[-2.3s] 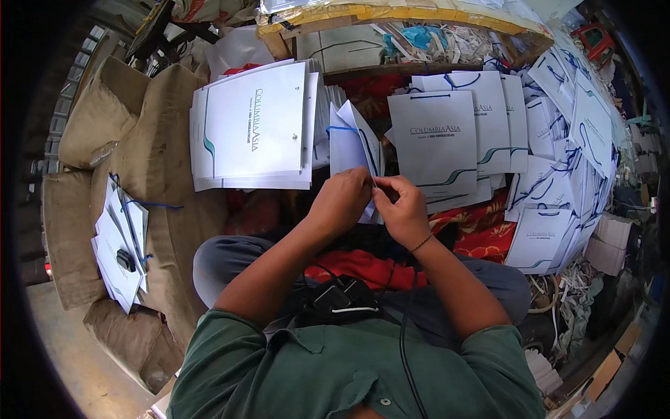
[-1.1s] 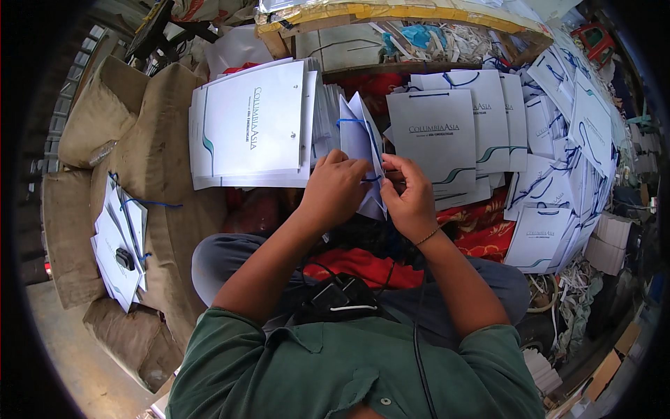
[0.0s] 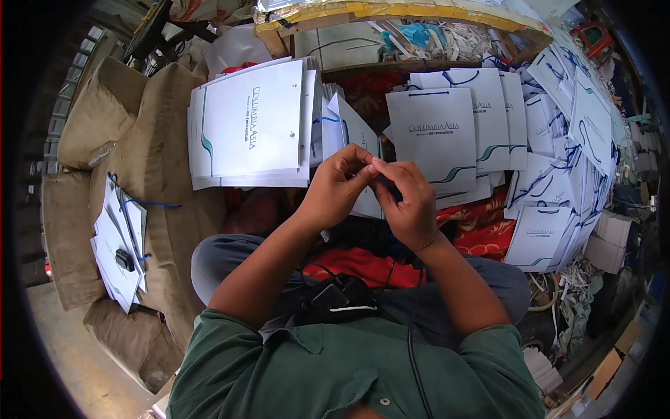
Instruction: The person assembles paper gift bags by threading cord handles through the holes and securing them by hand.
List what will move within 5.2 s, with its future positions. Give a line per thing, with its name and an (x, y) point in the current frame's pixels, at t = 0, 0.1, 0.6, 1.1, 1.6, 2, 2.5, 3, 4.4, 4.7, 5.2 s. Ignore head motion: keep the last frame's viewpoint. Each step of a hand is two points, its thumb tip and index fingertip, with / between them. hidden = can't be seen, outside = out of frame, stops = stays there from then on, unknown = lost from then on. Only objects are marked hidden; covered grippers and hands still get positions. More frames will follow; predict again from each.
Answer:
white paper gift bag: (353, 145) (353, 144) (373, 145) (363, 147) (362, 145) (359, 147) (366, 153) (352, 162) (349, 152) (356, 159) (363, 202)
blue cord handle: (368, 166) (372, 166) (385, 162) (382, 171) (382, 172) (378, 175) (395, 177) (337, 137) (320, 132) (318, 137) (342, 143)
blue cord handle: hidden hidden hidden hidden hidden hidden hidden hidden (413, 202) (404, 162) (401, 182)
left hand: (375, 166)/(375, 167) (375, 168)/(372, 168) (378, 177)/(381, 168) (380, 176)/(375, 172) (379, 171)/(375, 169) (377, 171)/(373, 174) (386, 184)/(389, 181) (341, 162)/(329, 125) (343, 164)/(340, 146) (352, 172)/(349, 154) (361, 182)/(366, 158)
right hand: (375, 183)/(375, 159) (377, 179)/(377, 162) (381, 173)/(392, 177) (388, 178)/(386, 166) (386, 177)/(389, 171) (382, 181)/(386, 177) (405, 172)/(412, 174) (407, 169)/(406, 169) (410, 207)/(399, 210) (407, 170)/(400, 181) (405, 173)/(395, 178)

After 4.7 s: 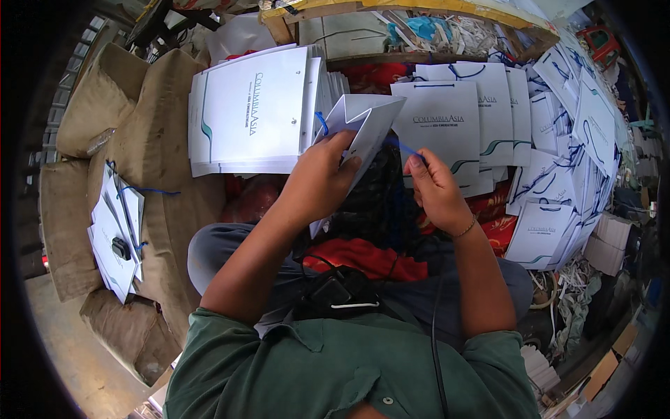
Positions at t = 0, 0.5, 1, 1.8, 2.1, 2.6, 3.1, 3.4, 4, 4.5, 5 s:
white paper gift bag: (360, 147) (366, 190) (381, 190) (376, 193) (378, 188) (372, 196) (372, 191) (366, 203) (371, 203) (368, 199) (375, 203)
blue cord handle: (321, 124) (346, 130) (340, 139) (344, 141) (347, 142) (334, 152) (356, 223) (351, 226) (352, 231) (343, 227) hidden
blue cord handle: (408, 151) (405, 170) (396, 168) (405, 184) (403, 183) (397, 184) (378, 164) (377, 172) (391, 166) (381, 172) (395, 172)
left hand: (355, 159)/(352, 142) (364, 170)/(370, 146) (376, 181)/(382, 159) (381, 184)/(385, 166) (377, 175)/(386, 169) (379, 174)/(382, 169) (367, 165)/(373, 155) (374, 173)/(379, 131) (386, 179)/(391, 169) (377, 177)/(378, 166) (385, 174)/(388, 165)
right hand: (411, 159)/(403, 170) (410, 162)/(400, 166) (397, 172)/(397, 165) (389, 176)/(394, 168) (388, 175)/(392, 170) (385, 182)/(386, 169) (384, 180)/(390, 156) (382, 178)/(382, 156) (404, 170)/(408, 151) (396, 176)/(397, 152) (396, 171)/(393, 155)

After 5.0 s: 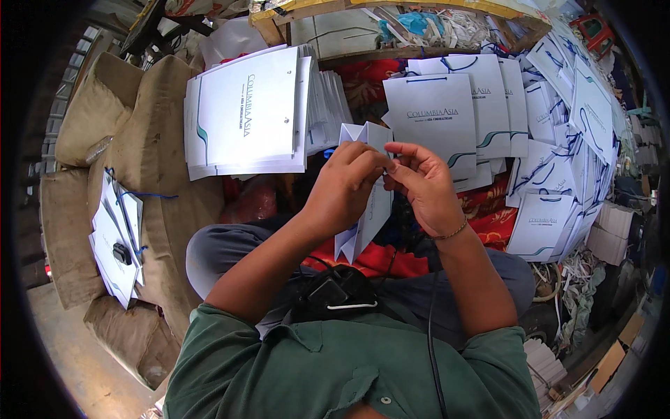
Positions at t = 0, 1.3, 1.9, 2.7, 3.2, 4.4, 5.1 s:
white paper gift bag: (370, 197) (369, 199) (364, 198) (358, 195) (357, 177) (339, 168) (347, 151)
blue cord handle: hidden hidden (342, 229) (344, 224) (328, 143) (288, 129) (318, 114)
blue cord handle: (388, 166) (385, 171) (385, 167) (361, 139) (374, 171) (369, 155) (366, 173)
left hand: (378, 168)/(381, 158) (380, 171)/(375, 158) (383, 167)/(377, 168) (347, 133)/(358, 143) (370, 188)/(378, 143) (336, 152)/(345, 126) (352, 178)/(357, 149)
right hand: (389, 164)/(386, 149) (394, 169)/(392, 162) (387, 176)/(392, 168) (366, 191)/(373, 151) (375, 173)/(371, 162) (389, 161)/(397, 172) (372, 178)/(369, 169)

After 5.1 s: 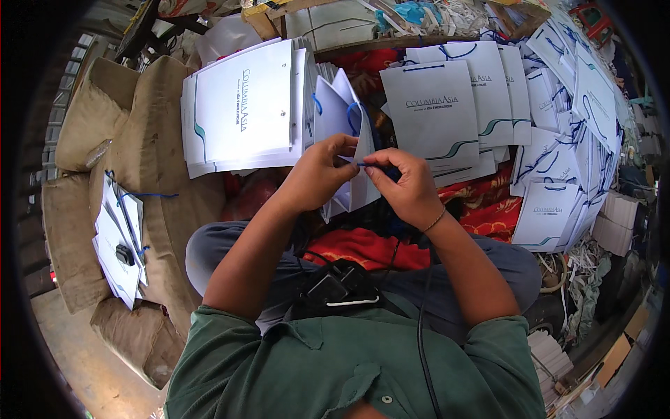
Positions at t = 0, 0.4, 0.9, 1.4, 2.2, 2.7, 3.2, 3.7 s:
white paper gift bag: (348, 141) (351, 139) (352, 139) (349, 137) (343, 136) (350, 129) (344, 129) (356, 127)
blue cord handle: (316, 105) (320, 105) (320, 105) (322, 106) (312, 109) (326, 91) (306, 98) (331, 87)
blue cord handle: (366, 163) (368, 162) (369, 164) (369, 163) (365, 154) (370, 149) (381, 148) (377, 152)
left hand: (353, 169)/(358, 140) (358, 162)/(365, 142) (359, 161)/(366, 142) (360, 173)/(366, 144) (358, 165)/(354, 164) (370, 146)/(370, 143) (370, 159)/(367, 150) (369, 159)/(376, 144)
right hand: (373, 168)/(370, 159) (372, 167)/(374, 162) (371, 171)/(373, 166) (371, 172)/(373, 167) (371, 174)/(371, 161) (370, 172)/(371, 134) (393, 147)/(397, 144) (382, 156)/(388, 157)

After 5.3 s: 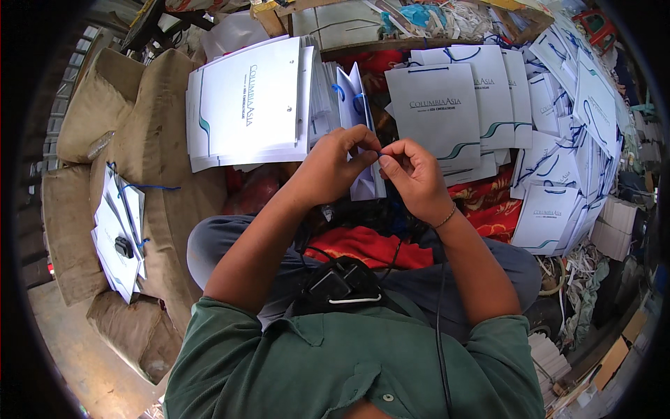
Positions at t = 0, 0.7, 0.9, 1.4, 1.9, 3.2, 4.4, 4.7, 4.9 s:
white paper gift bag: (359, 128) (358, 132) (356, 133) (357, 138) (413, 79) (471, 132) stops
white paper gift bag: (249, 97) (249, 97) (249, 97) (249, 97) (249, 97) (336, 73) (357, 172) (359, 176) (363, 175)
blue cord handle: (339, 91) (329, 100) (327, 102) (298, 98) (340, 15) hidden hidden hidden hidden
blue cord handle: (378, 153) (381, 152) (384, 156) (339, 117) (320, 76) (470, 89) stops
blue cord handle: hidden hidden hidden hidden hidden (448, 94) (406, 136) (396, 143) (398, 141)
left hand: (375, 157)/(373, 150) (375, 155)/(371, 151) (377, 157)/(372, 153) (330, 111)/(331, 120) (299, 92)/(282, 70) (276, 140)/(288, 94) (358, 157)/(361, 130) (362, 153)/(364, 139) (365, 151)/(370, 137)
right hand: (381, 161)/(382, 158) (385, 161)/(389, 155) (390, 160)/(396, 157) (400, 147)/(408, 142) (474, 131)/(467, 132) (452, 106)/(449, 107) (410, 139)/(406, 138) (404, 144)/(400, 145) (405, 147)/(400, 141)

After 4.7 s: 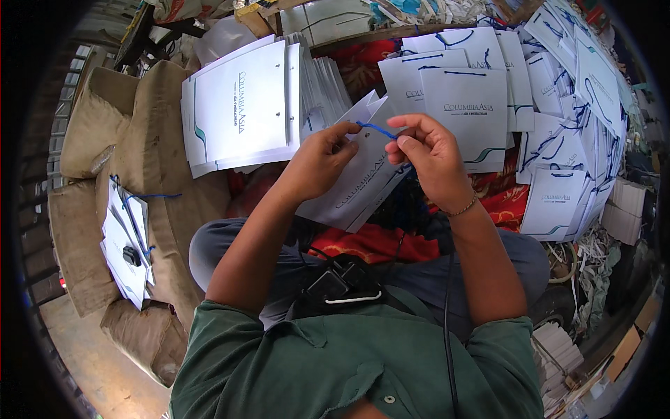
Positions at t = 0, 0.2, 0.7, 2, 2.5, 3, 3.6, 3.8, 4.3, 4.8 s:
white paper gift bag: (356, 170) (359, 168) (375, 165) (381, 161) (379, 161) (351, 162) stops
blue cord handle: (387, 133) (389, 131) (398, 126) (405, 145) (404, 147) (376, 154) (382, 148) (381, 148) (373, 142) (370, 142)
left hand: (355, 146)/(357, 132) (358, 144)/(363, 129) (363, 148)/(369, 115) (381, 167)/(384, 134) (379, 165)/(385, 136) (366, 147)/(364, 137) (371, 146)/(368, 141) (371, 146)/(367, 142) (368, 147)/(359, 125) (364, 146)/(355, 125)
right hand: (396, 134)/(392, 135) (397, 137)/(392, 131) (400, 131)/(398, 126) (392, 141)/(399, 137) (392, 142)/(399, 140) (373, 160)/(373, 146) (383, 152)/(382, 143) (382, 153)/(381, 143) (379, 153)/(377, 143) (377, 154)/(376, 140)

